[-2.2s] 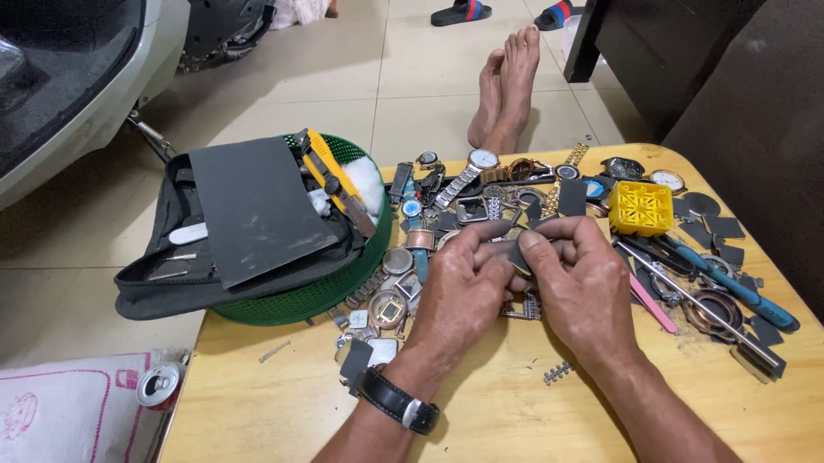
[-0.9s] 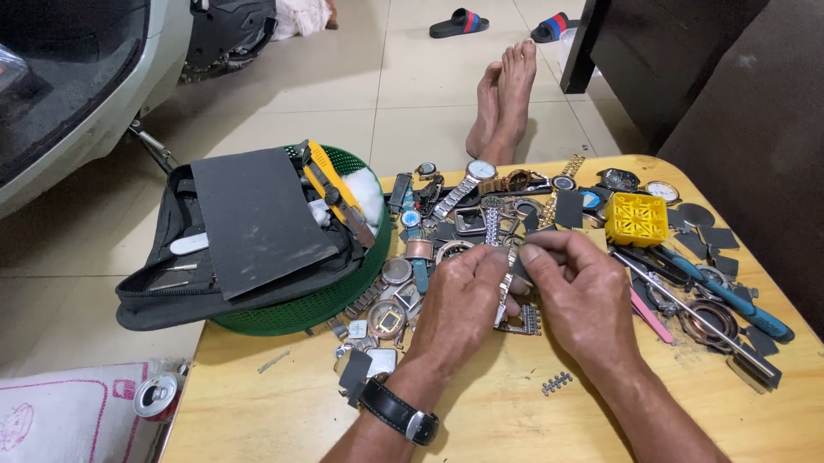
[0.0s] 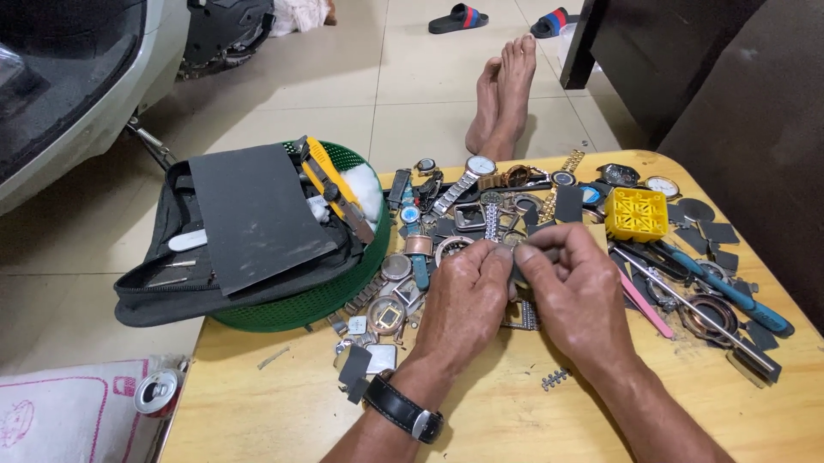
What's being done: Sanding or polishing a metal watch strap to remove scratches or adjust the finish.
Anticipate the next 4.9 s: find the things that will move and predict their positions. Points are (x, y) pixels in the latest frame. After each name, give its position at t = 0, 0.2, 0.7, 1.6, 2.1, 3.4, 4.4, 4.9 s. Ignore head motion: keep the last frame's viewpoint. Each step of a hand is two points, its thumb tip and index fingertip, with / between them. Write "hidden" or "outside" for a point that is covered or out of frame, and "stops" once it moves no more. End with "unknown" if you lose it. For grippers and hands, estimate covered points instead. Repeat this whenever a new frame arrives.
metal watch strap: (511, 275) (518, 268) (523, 275) (528, 272) (511, 255) (515, 252) (516, 247) (515, 255)
small dark sandpaper piece: (519, 271) (525, 262) (520, 255) (524, 250) (518, 255) (527, 245) (526, 256) (525, 256)
left hand: (498, 255)/(520, 275) (508, 261)/(531, 278) (516, 273)/(537, 270) (517, 270)/(535, 267) (506, 265)/(529, 260) (504, 263)/(524, 245) stops
right hand: (534, 250)/(536, 239) (532, 239)/(523, 233) (538, 242)/(544, 238) (543, 234)/(539, 234) (530, 244)/(538, 242) stops

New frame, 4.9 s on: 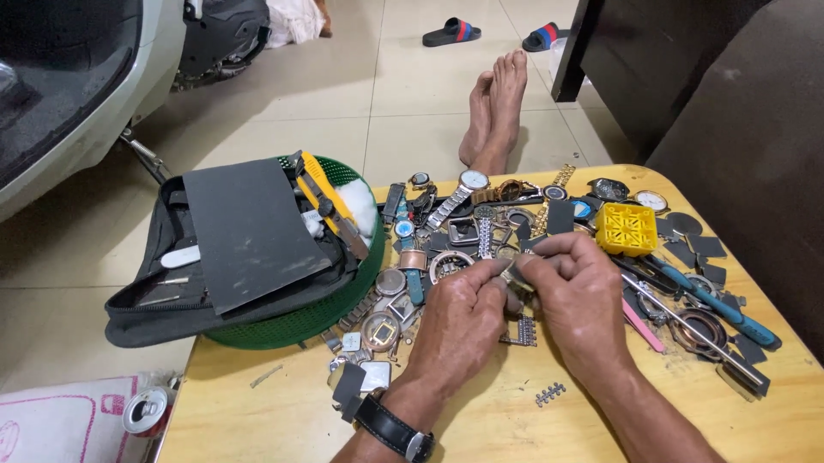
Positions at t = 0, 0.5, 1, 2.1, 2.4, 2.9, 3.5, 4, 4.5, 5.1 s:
right hand: (525, 266)/(532, 251) (524, 270)/(530, 259) (533, 263)/(541, 254) (517, 268)/(527, 258) (522, 266)/(536, 250) (520, 265)/(528, 250) (518, 261)/(518, 254) (537, 251)/(533, 250) (548, 254)/(540, 242) (528, 258)/(527, 249)

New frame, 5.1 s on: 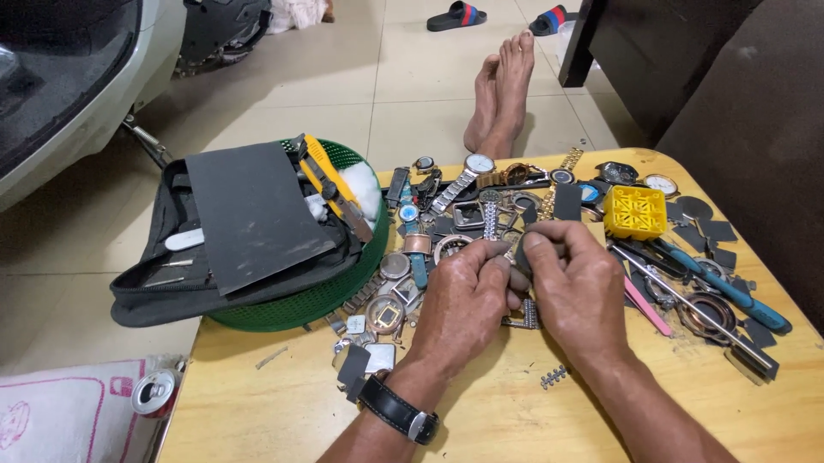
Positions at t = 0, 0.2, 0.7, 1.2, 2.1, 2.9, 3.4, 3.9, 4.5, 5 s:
right hand: (536, 240)/(535, 231) (524, 244)/(535, 227) (520, 249)/(530, 238) (520, 240)/(528, 240) (537, 240)/(537, 236) (540, 241)/(538, 240) (539, 244)/(537, 242) (530, 245)/(529, 243) stops

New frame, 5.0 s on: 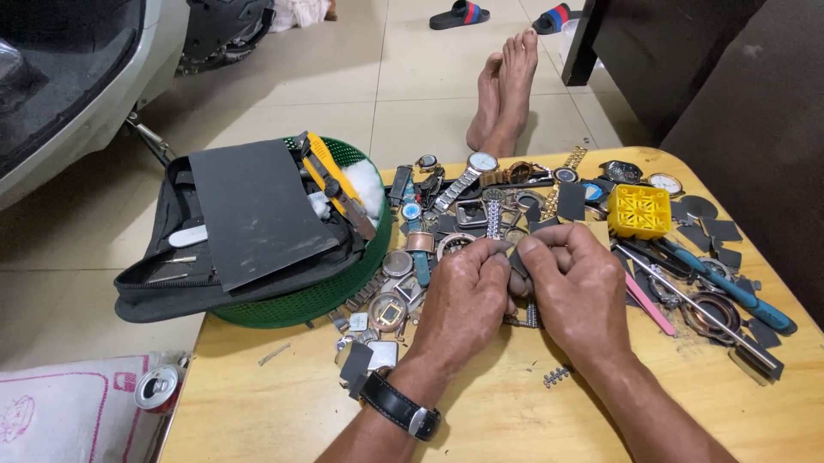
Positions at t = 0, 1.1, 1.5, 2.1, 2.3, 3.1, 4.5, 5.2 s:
right hand: (530, 246)/(531, 243) (537, 240)/(535, 239) (528, 241)/(530, 235) (534, 245)/(537, 241) (534, 241)/(536, 239) (537, 245)/(544, 230) (535, 239)/(543, 231) (542, 233)/(550, 231)

